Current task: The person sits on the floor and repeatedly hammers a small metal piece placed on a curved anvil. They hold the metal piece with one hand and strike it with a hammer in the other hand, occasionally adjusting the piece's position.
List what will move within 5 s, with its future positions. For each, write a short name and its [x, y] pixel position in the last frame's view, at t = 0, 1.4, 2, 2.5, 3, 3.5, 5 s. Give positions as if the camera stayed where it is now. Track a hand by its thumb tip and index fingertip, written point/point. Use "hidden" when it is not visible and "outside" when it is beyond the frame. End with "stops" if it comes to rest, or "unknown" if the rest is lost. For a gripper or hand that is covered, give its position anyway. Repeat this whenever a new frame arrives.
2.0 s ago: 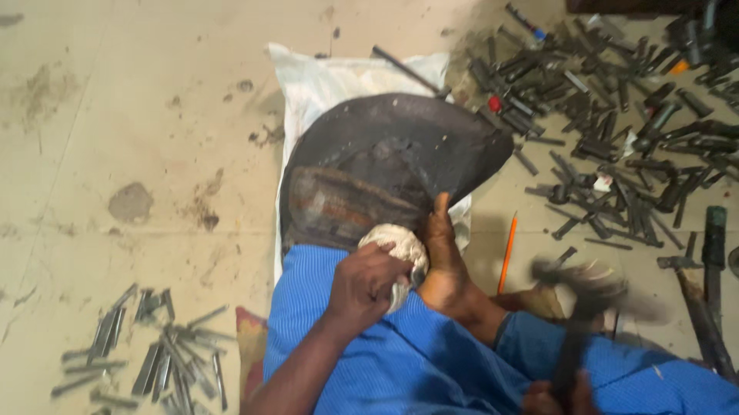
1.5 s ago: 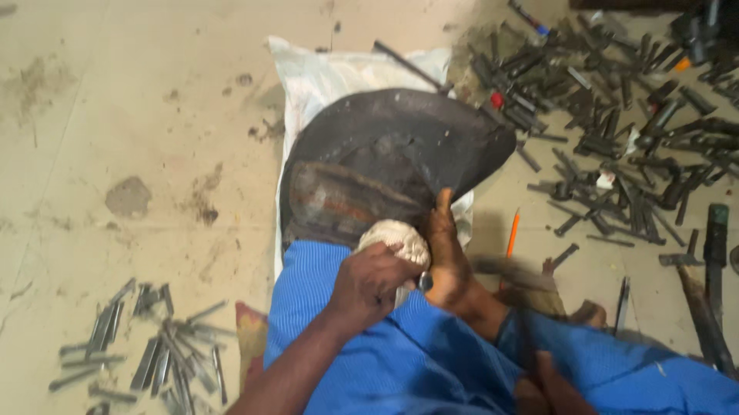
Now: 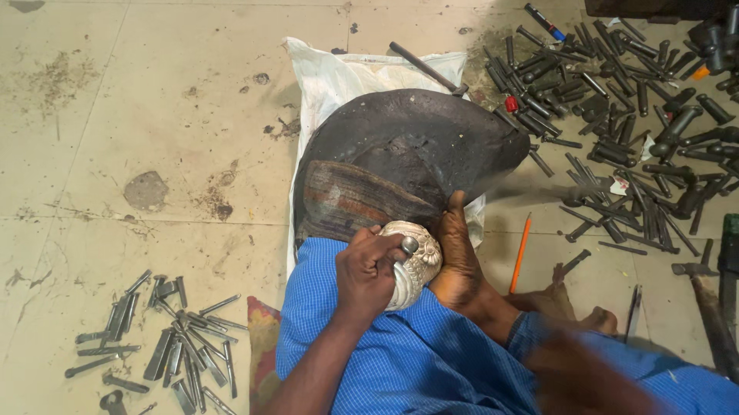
dark-handled cross-peen hammer: [537, 242] [484, 315] [512, 327] [533, 266] [449, 221] [435, 197] [628, 161]
small steel chasing punch: [404, 247] [421, 275] [428, 283] [401, 256] [352, 226] [348, 227] [396, 224]
left hand: [400, 247]/[406, 241] [410, 273]/[427, 265] [411, 279]/[432, 274] [397, 250]/[396, 244] [352, 226]/[352, 218] [347, 225]/[347, 222] [385, 228]/[393, 217]
right hand: [445, 202]/[420, 209] [528, 364]/[534, 343] [523, 362]/[530, 344] [500, 327]/[499, 313] [429, 240]/[458, 215] [420, 222]/[432, 222] [587, 279]/[601, 226]

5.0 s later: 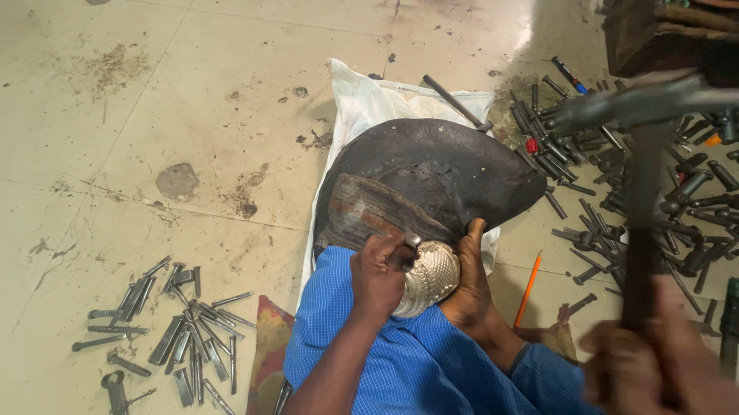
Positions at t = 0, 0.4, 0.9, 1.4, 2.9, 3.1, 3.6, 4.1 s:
dark-handled cross-peen hammer: [642, 213] [576, 243] [508, 286] [609, 320] [587, 394] [527, 333] [539, 308] [470, 286]
small steel chasing punch: [410, 244] [418, 251] [426, 260] [434, 268] [444, 300] [435, 289] [409, 253] [406, 257]
left hand: [398, 247]/[408, 238] [408, 248]/[416, 243] [410, 266]/[425, 250] [418, 278]/[432, 258] [422, 294]/[447, 291] [420, 281]/[431, 271] [408, 253]/[413, 247] [401, 257]/[404, 244]
right hand: [594, 322]/[611, 272] [545, 351]/[551, 311] [478, 226]/[430, 245] [475, 233]/[425, 243] [438, 257]/[453, 214] [532, 360]/[570, 319] [543, 377]/[552, 336] [508, 360]/[512, 311]

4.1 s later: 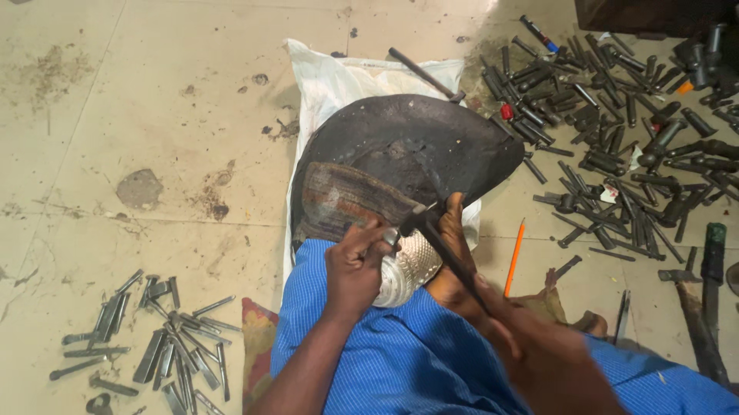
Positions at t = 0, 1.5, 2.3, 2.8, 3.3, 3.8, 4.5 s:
dark-handled cross-peen hammer: [455, 263] [486, 258] [556, 297] [551, 297] [475, 243] [431, 215] [502, 243]
embossed silver ornament: [408, 265] [411, 262] [411, 260] [409, 263] [398, 249] [399, 265] [409, 260]
small steel chasing punch: [389, 240] [400, 242] [418, 259] [398, 249] [350, 214] [345, 233] [377, 225]
left hand: [384, 241]/[386, 227] [392, 238]/[398, 231] [407, 253]/[414, 253] [390, 254]/[398, 248] [349, 224]/[355, 212] [350, 234]/[344, 230] [376, 238]/[378, 215]
right hand: [499, 331]/[499, 283] [478, 291]/[485, 251] [459, 219]/[418, 230] [535, 356]/[548, 328] [463, 276]/[471, 258] [424, 230]/[431, 223] [531, 310]/[539, 280]

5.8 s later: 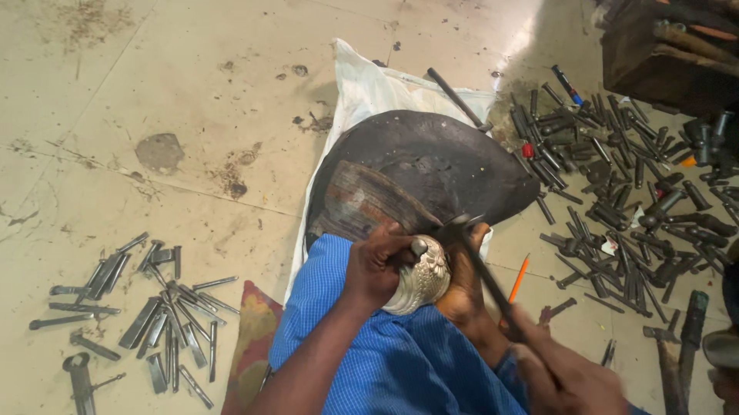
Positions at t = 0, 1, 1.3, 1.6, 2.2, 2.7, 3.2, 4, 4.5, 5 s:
dark-handled cross-peen hammer: [490, 282] [511, 309] [499, 318] [507, 321] [483, 340] [483, 357] [555, 307] [532, 301] [518, 289] [457, 241]
small steel chasing punch: [415, 249] [429, 269] [426, 275] [428, 282] [428, 294] [430, 298] [384, 235] [412, 260] [397, 258] [354, 224]
left hand: [406, 256]/[419, 239] [414, 277]/[431, 257] [401, 276]/[428, 262] [414, 287]/[432, 274] [404, 289]/[435, 285] [413, 291]/[437, 290] [390, 243]/[393, 226] [407, 252]/[410, 251] [401, 252]/[403, 249] [355, 230]/[347, 217]
right hand: [524, 357]/[528, 315] [555, 372]/[573, 335] [545, 382]/[564, 345] [547, 388]/[566, 352] [528, 388]/[545, 352] [521, 389]/[537, 354] [537, 384]/[554, 347] [531, 366]/[543, 325] [492, 346]/[494, 331] [422, 267]/[464, 243]

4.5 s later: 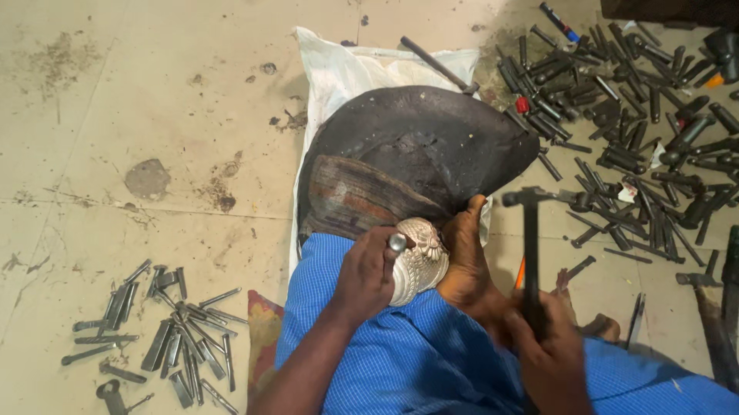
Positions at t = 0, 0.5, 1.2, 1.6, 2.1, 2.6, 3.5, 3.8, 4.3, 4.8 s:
dark-handled cross-peen hammer: [531, 254] [461, 214] [511, 257] [507, 253] [549, 194] [492, 250] [483, 288] [489, 294] [640, 332] [509, 321]
small steel chasing punch: [395, 244] [351, 216] [361, 215] [391, 219] [404, 223] [411, 231] [423, 241] [427, 246] [435, 260] [442, 273]
left hand: [396, 238]/[401, 233] [352, 222]/[343, 210] [367, 218]/[366, 207] [393, 224]/[395, 209] [396, 227]/[408, 214] [395, 236]/[411, 220] [402, 250]/[426, 236] [404, 259]/[429, 244] [425, 272]/[435, 255] [428, 277]/[446, 263]
right hand: [511, 316]/[512, 300] [429, 247]/[469, 214] [516, 321]/[516, 296] [532, 323]/[536, 285] [540, 288]/[540, 239] [545, 304]/[542, 258] [524, 339]/[525, 317] [506, 237]/[463, 255] [485, 203]/[441, 224] [523, 341]/[546, 317]

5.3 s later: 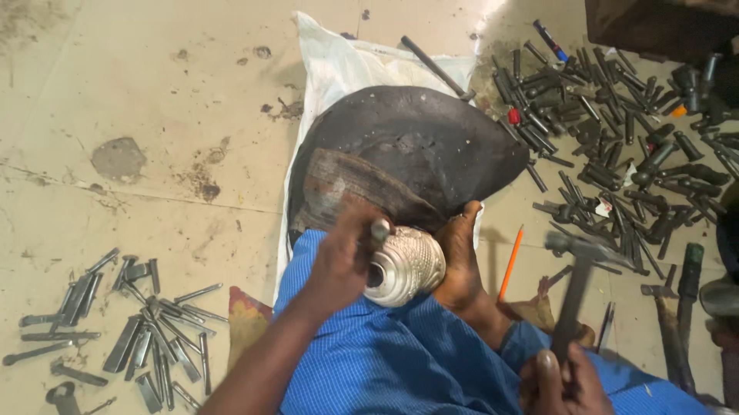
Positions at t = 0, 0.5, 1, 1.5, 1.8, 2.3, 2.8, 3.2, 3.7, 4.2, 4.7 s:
dark-handled cross-peen hammer: [572, 302] [461, 225] [453, 209] [503, 254] [495, 245] [464, 248] [552, 213] [609, 245] [464, 279] [603, 302] [500, 292]
embossed silver ornament: [404, 266] [400, 241] [404, 262] stops
small steel chasing punch: [379, 232] [342, 193] [357, 219] [391, 211] [381, 214] [398, 220] [401, 224] [404, 229] [405, 235] [412, 242] [418, 256]
left hand: [377, 256]/[391, 230] [348, 194]/[348, 185] [358, 218]/[350, 214] [393, 217]/[392, 205] [386, 219]/[387, 207] [391, 225]/[397, 220] [390, 228]/[400, 219] [395, 231]/[406, 225] [401, 229]/[408, 228] [403, 238]/[416, 230] [411, 247]/[420, 248]
right hand: [545, 353]/[545, 338] [438, 248]/[462, 222] [444, 252]/[457, 229] [519, 326]/[524, 307] [516, 320]/[518, 286] [504, 293]/[498, 229] [572, 297]/[586, 250] [533, 329]/[544, 280] [518, 339]/[532, 312] [466, 225]/[446, 221] [463, 203]/[439, 212]

